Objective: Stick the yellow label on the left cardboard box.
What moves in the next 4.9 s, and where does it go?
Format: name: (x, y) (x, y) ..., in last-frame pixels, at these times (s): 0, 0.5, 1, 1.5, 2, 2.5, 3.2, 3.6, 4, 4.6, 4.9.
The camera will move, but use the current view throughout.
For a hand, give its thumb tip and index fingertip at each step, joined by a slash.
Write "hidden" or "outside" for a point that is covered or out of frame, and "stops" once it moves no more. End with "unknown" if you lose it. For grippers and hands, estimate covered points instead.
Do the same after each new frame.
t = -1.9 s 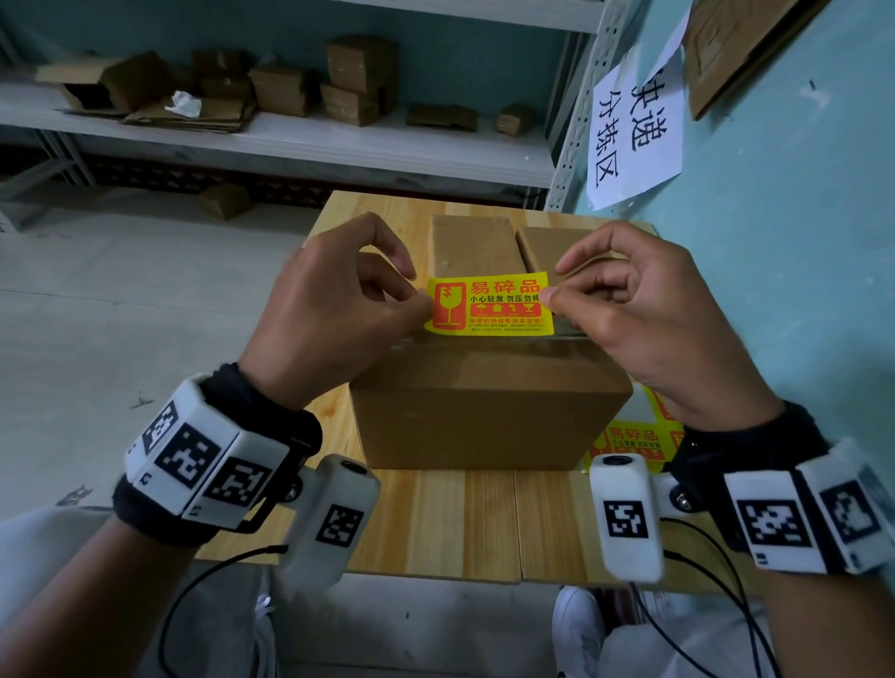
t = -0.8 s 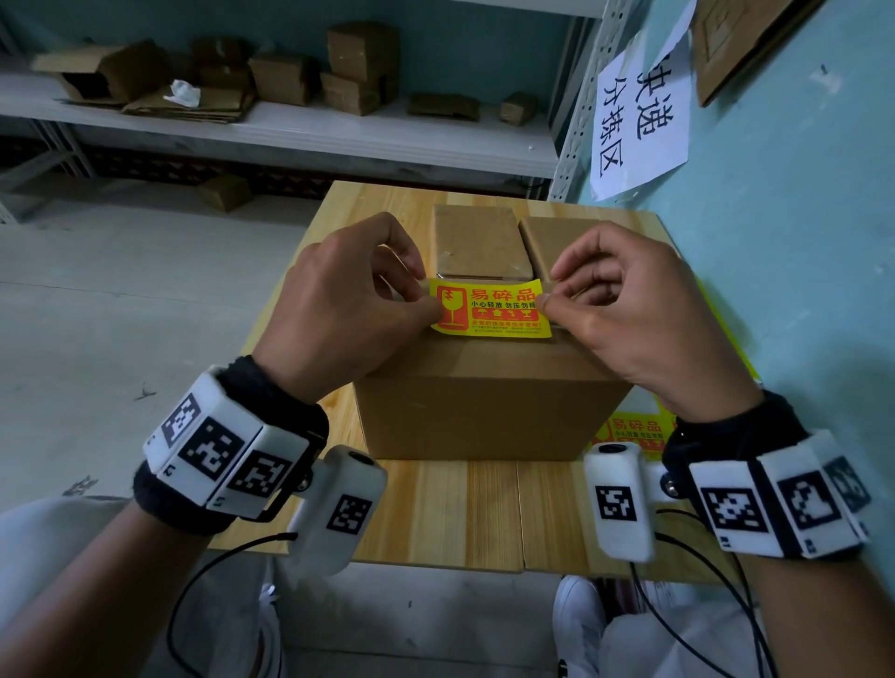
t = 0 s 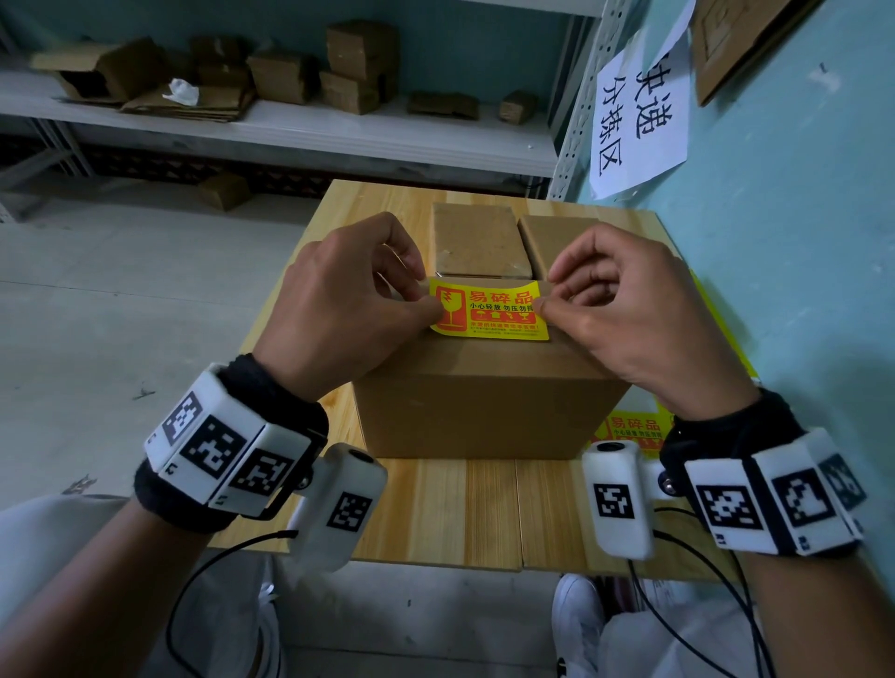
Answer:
yellow fragile label: (487, 310) (488, 310) (488, 313) (487, 313) (487, 313) (494, 308) (507, 315) stops
large taped cardboard box: (485, 372) (485, 372) (485, 372) (485, 372) (485, 372) (495, 333) (506, 329) stops
left hand: (449, 301)/(424, 275) (451, 302)/(426, 276) (450, 302)/(428, 276) (449, 301)/(428, 273) (421, 250)/(416, 244) (455, 252)/(418, 223) (492, 303)/(456, 251) (494, 310)/(458, 255) (489, 307)/(457, 256) (475, 280)/(457, 254) (467, 273)/(459, 256)
right hand: (533, 299)/(551, 280) (531, 301)/(550, 282) (535, 305)/(550, 283) (541, 306)/(559, 279) (643, 241)/(619, 231) (537, 265)/(553, 238) (508, 304)/(548, 272) (503, 312)/(549, 271) (506, 310)/(550, 271) (514, 295)/(553, 270) (523, 284)/(550, 275)

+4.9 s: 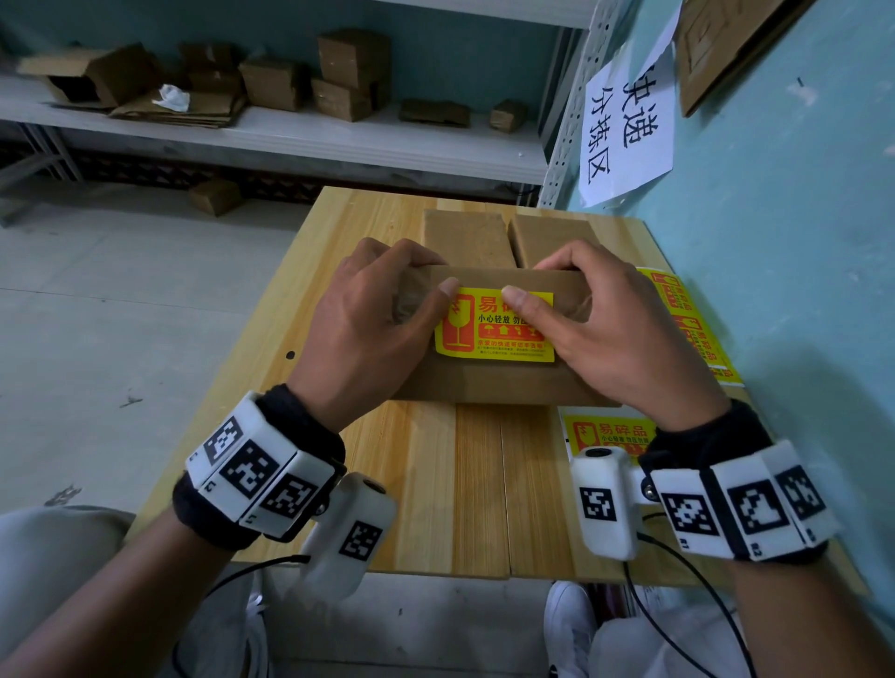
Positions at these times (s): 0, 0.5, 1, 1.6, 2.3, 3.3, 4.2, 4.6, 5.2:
left hand: (453, 282)/(446, 264) (430, 266)/(439, 261) (479, 308)/(444, 264) (449, 281)/(442, 263) (476, 311)/(444, 265) (476, 309)/(439, 263) (477, 314)/(441, 262) (476, 342)/(441, 258) (482, 324)/(442, 256)
right hand: (508, 292)/(536, 284) (541, 280)/(535, 276) (499, 309)/(528, 269) (527, 283)/(532, 276) (499, 310)/(528, 276) (503, 303)/(531, 276) (496, 318)/(529, 271) (497, 352)/(525, 268) (497, 317)/(527, 271)

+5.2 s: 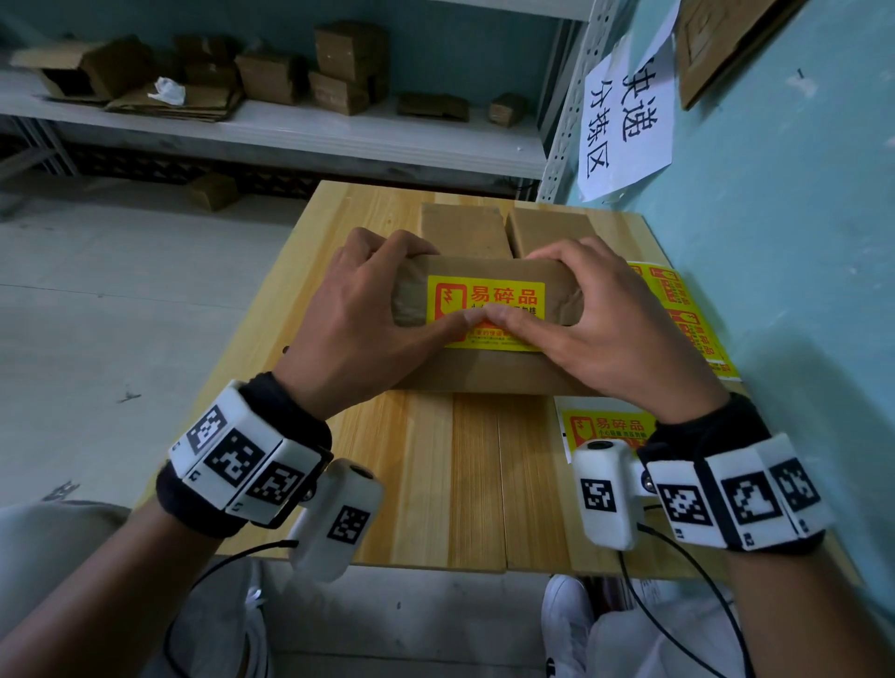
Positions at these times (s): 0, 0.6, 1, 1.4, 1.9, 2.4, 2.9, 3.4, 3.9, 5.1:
left hand: (478, 317)/(438, 250) (473, 295)/(439, 251) (476, 337)/(438, 251) (470, 295)/(439, 249) (469, 336)/(439, 252) (453, 288)/(441, 249) (450, 334)/(443, 243) (447, 301)/(442, 246) (458, 293)/(444, 247) (435, 290)/(442, 246)
right hand: (493, 310)/(524, 264) (506, 289)/(522, 266) (496, 325)/(521, 260) (512, 289)/(517, 262) (496, 336)/(517, 257) (531, 294)/(524, 256) (523, 346)/(526, 256) (522, 307)/(527, 259) (519, 312)/(526, 257) (535, 327)/(533, 255)

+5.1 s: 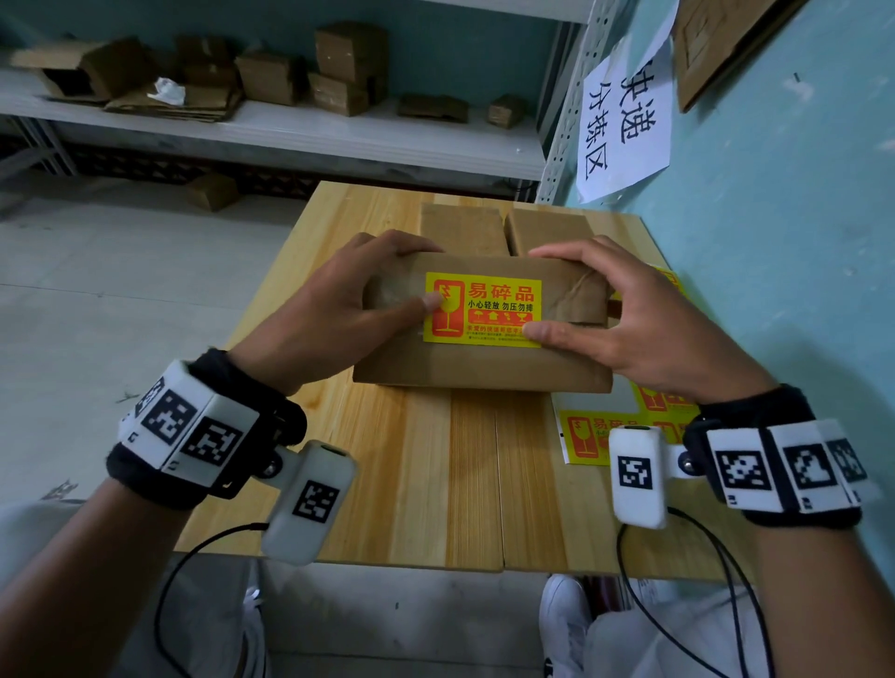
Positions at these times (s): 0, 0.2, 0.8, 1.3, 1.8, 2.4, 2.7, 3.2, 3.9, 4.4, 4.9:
left hand: (433, 291)/(440, 247) (423, 258)/(439, 247) (432, 267)/(435, 252) (468, 339)/(435, 251) (414, 253)/(435, 250) (450, 291)/(441, 246) (411, 257)/(435, 248) (460, 302)/(438, 250) (467, 316)/(438, 254) (419, 250)/(431, 255) (470, 323)/(436, 258)
right hand: (532, 327)/(530, 256) (542, 293)/(532, 258) (527, 270)/(527, 267) (504, 342)/(522, 258) (550, 267)/(531, 259) (528, 321)/(528, 255) (552, 270)/(535, 258) (502, 312)/(524, 264) (495, 323)/(524, 265) (553, 256)/(538, 272) (500, 331)/(521, 263)

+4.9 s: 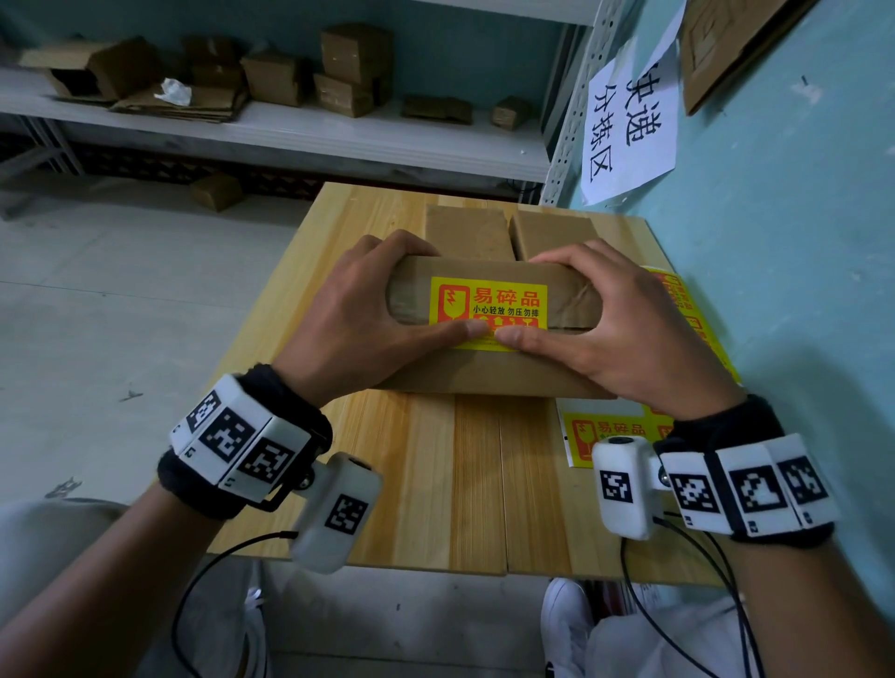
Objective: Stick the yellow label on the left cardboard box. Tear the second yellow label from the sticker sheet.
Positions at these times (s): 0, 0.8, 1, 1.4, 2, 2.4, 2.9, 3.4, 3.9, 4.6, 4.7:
yellow fragile label: (488, 315) (469, 291) (479, 252) (470, 224) (407, 198) (371, 234) (359, 251) (354, 212) (356, 182) stops
large taped cardboard box: (488, 327) (461, 302) (461, 264) (453, 239) (380, 221) (355, 277) (345, 311) (332, 265) (334, 234) (345, 226) (345, 226)
left hand: (477, 326)/(442, 260) (388, 179)/(402, 191) (357, 130)/(348, 144) (338, 124)/(366, 122) (254, 130)/(247, 108) (268, 157)/(255, 138) (323, 241)/(304, 206) (312, 237)/(324, 209) (306, 242)/(317, 206) (385, 237)/(370, 156) (428, 266)/(425, 181)
right hand: (506, 334)/(527, 266) (577, 225)/(556, 232) (605, 197)/(582, 220) (603, 194)/(576, 229) (543, 210)/(518, 250) (468, 276)/(460, 284) (399, 321)/(401, 263) (371, 263)/(384, 225) (367, 215)/(386, 195) (629, 292)/(626, 293) (619, 304)/(617, 303)

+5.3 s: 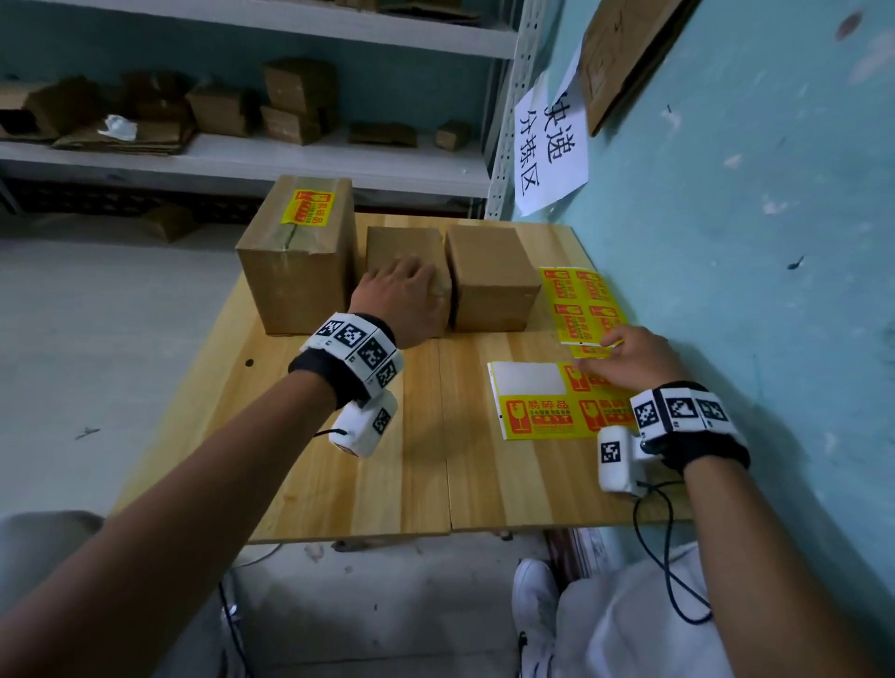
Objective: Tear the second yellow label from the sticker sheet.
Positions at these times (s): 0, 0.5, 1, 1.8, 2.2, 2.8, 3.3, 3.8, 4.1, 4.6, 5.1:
small plain cardboard box: (407, 273) (405, 289) (406, 319) (394, 377) (394, 377) (394, 377) hidden hidden hidden hidden hidden
yellow sticker sheet with one blank slot: (569, 398) (563, 394) (538, 320) (374, 275) (381, 273) (390, 281) (398, 304) (403, 309) (405, 310) (399, 310) (407, 310)
left hand: (445, 299)/(433, 270) (443, 320)/(434, 289) (446, 333)/(434, 329) (361, 223)/(376, 232) (384, 279)/(387, 265) (376, 267)/(392, 285) (386, 280)/(402, 294) (388, 282)/(403, 293) (387, 280)/(404, 291) (386, 271)/(395, 287) (387, 273)/(407, 286)
right hand: (573, 362)/(598, 346) (572, 385)/(593, 346) (586, 283)/(578, 247) (461, 244)/(464, 211) (446, 232)/(454, 193) (466, 222)/(462, 187) (465, 232)/(468, 199) (467, 240)/(474, 200) (467, 242)/(473, 201) (464, 245)/(469, 206) (467, 248)/(471, 211)

